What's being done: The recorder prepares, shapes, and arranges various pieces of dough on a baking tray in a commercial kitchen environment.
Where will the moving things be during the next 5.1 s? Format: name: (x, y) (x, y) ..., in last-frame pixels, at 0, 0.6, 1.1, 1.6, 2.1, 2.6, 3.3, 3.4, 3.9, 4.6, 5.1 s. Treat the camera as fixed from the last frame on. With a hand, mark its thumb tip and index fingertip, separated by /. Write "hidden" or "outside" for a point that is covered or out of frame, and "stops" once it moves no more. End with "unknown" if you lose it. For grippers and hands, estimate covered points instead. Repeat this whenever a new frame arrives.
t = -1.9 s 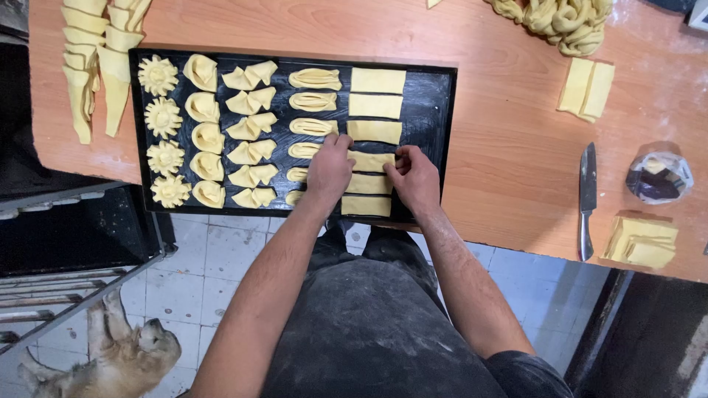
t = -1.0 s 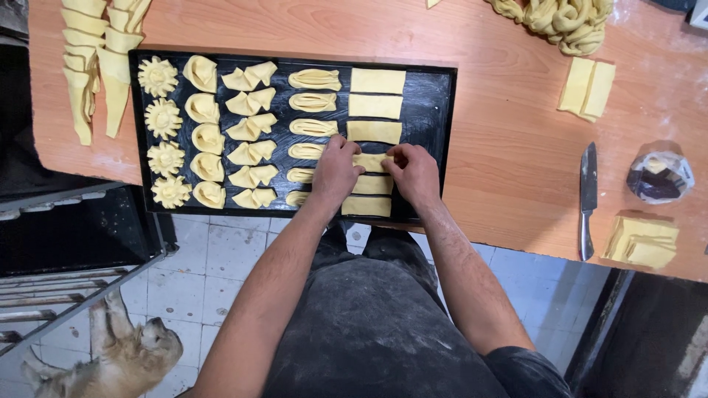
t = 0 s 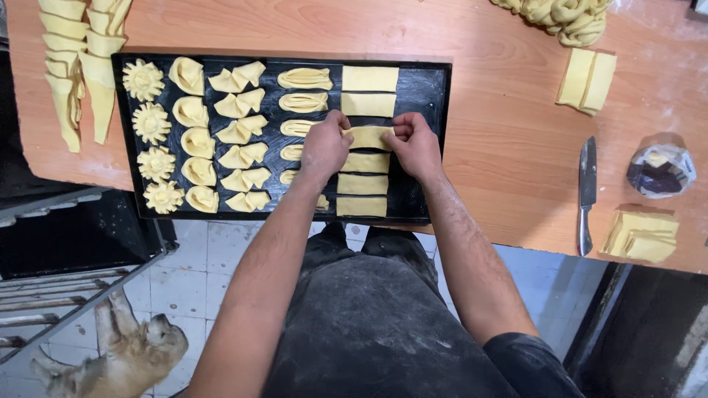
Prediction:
left hand: (352, 138)/(345, 129) (355, 138)/(347, 123) (343, 119)/(339, 107) (352, 109)/(342, 101) (349, 112)/(337, 101) (347, 104)/(340, 93) (346, 84)/(342, 75) (344, 84)/(338, 75) (347, 80)/(337, 67) (396, 151)/(374, 105) (405, 137)/(376, 90)
right hand: (384, 134)/(397, 123) (382, 137)/(393, 128) (393, 122)/(404, 114) (373, 110)/(388, 109) (375, 111)/(393, 104) (382, 105)/(398, 98) (379, 83)/(394, 81) (381, 81)/(398, 78) (382, 83)/(395, 75) (414, 154)/(419, 138) (452, 194)/(459, 182)

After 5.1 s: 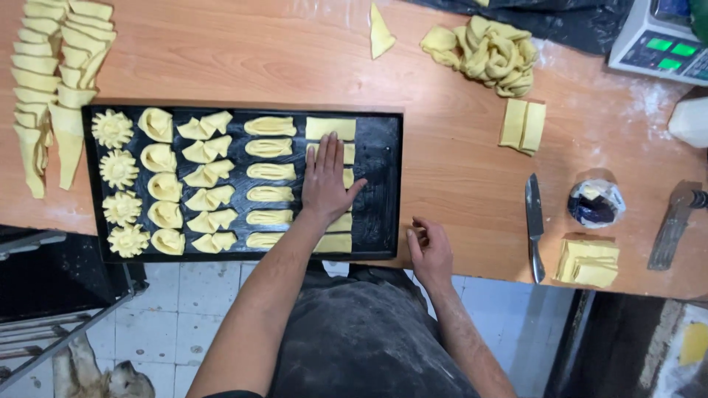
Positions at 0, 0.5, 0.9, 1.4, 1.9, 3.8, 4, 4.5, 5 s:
black baking tray of shaped pastries: (246, 184) (250, 190) (255, 201) (325, 237) (326, 285) hidden outside outside hidden
left hand: (365, 180)/(337, 139) (362, 193)/(338, 156) (262, 289)/(273, 299) (179, 274)/(219, 250) (181, 355)/(220, 319) outside outside outside outside
right hand: (411, 232)/(417, 220) (400, 216)/(409, 223) (394, 230)/(402, 234) (446, 287)/(435, 281) (446, 275)/(450, 274) unknown

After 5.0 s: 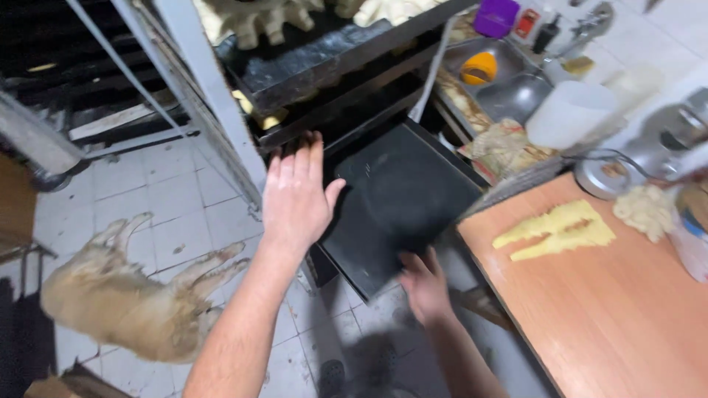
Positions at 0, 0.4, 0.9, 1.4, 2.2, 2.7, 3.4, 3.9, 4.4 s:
plain black baking tray: (387, 199) (407, 242) (494, 380) outside outside outside outside outside outside
left hand: (343, 182)/(313, 132) (305, 254)/(302, 245) (425, 313)/(436, 318) (468, 367)/(458, 379) outside/(524, 380) (477, 367)/(479, 348) (524, 305)/(531, 276) (520, 305)/(527, 274) (517, 309)/(525, 277)
right hand: (411, 262)/(414, 245) (521, 391)/(516, 389) outside outside outside outside outside outside outside

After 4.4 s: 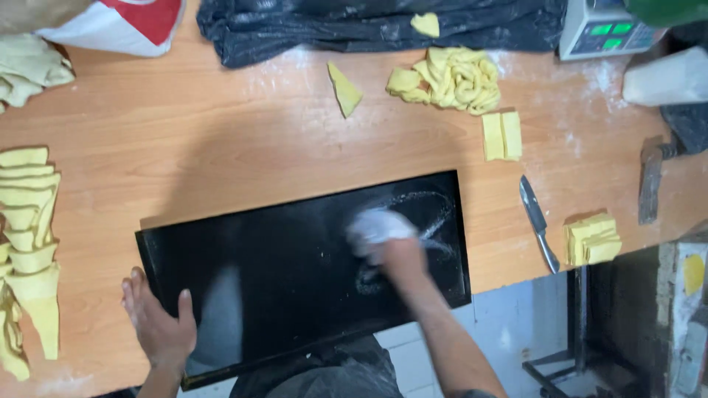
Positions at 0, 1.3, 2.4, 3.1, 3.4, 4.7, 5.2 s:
plain black baking tray: (310, 276) (325, 259) (315, 250) (309, 264) (309, 274) (324, 262) (332, 260)
crumpled plastic bag of grease: (379, 232) (242, 365) (259, 348) (459, 247) (376, 232) (447, 204) (319, 251)
left hand: (188, 290)/(138, 270) (175, 285)/(152, 267) (186, 294)/(156, 277) (181, 300)/(145, 278) (184, 303)/(147, 280) (195, 288)/(155, 267) (184, 290)/(147, 270)
right hand: (376, 227)/(376, 215) (245, 366)/(245, 350) (251, 369)/(251, 355) (444, 236)/(456, 241) (363, 233)/(371, 217) (423, 214)/(426, 220) (315, 266)/(316, 264)

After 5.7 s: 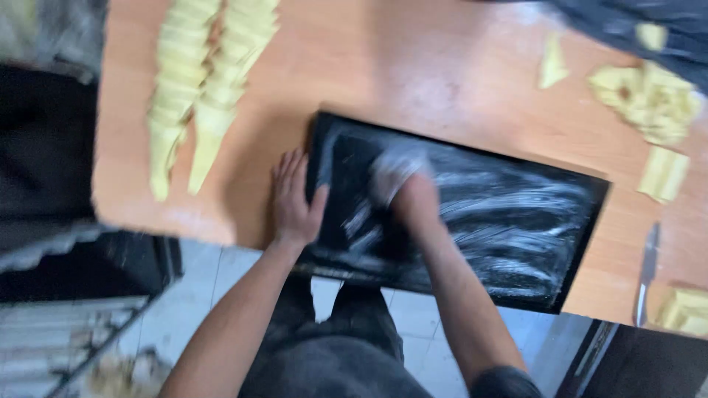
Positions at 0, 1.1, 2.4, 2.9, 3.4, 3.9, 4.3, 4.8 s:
plain black baking tray: (448, 216) (446, 204) (441, 225) (460, 240) stops
crumpled plastic bag of grease: (399, 175) (522, 243) (549, 102) (560, 126) stops
large stack of dough rectangles: (685, 312) (685, 312) (685, 312) (685, 312) (685, 312) (685, 312) (685, 312) (685, 329)
small stack of dough rectangles: outside outside outside outside outside (669, 329) (632, 275) (632, 275)
left hand: (322, 181)/(301, 149) (317, 177)/(308, 156) (339, 198)/(316, 169) (343, 205)/(326, 175) (569, 309)/(570, 278) (595, 321)/(589, 294) (565, 319)/(558, 297) (640, 322)/(632, 302)
right hand: (378, 192)/(378, 189) (507, 244)/(514, 233) (535, 147)/(545, 133) (696, 326)/(705, 329) (702, 337)/outside (692, 340)/(694, 314) outside (700, 334)/(702, 327)

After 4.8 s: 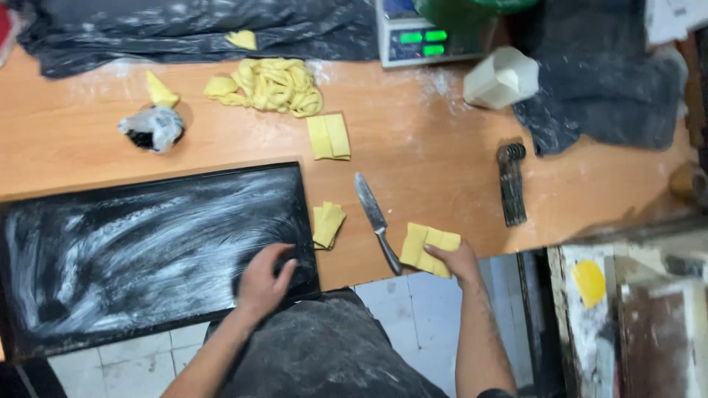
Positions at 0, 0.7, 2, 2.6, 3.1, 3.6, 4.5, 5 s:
large stack of dough rectangles: (429, 249) (428, 241) (228, 127) stops
small piece of dough: hidden hidden (345, 222) (316, 260) (252, 246) (291, 201) (296, 166) (296, 166)
small piece of dough: hidden hidden hidden hidden hidden hidden (322, 203) (294, 252)
left hand: (298, 265)/(295, 250) (415, 231)/(407, 229) (266, 272)/(258, 246) (285, 287)/(285, 276) (230, 254)/(242, 251) (264, 205)/(261, 190) (264, 182)/(257, 175) (268, 283)/(267, 255)
right hand: (426, 248)/(437, 241) (426, 246)/(435, 233) (333, 221)/(346, 217) (303, 275)/(301, 260) (224, 280)/(216, 260) (281, 209)/(287, 199) (324, 182)/(326, 170) (301, 245)/(307, 222)

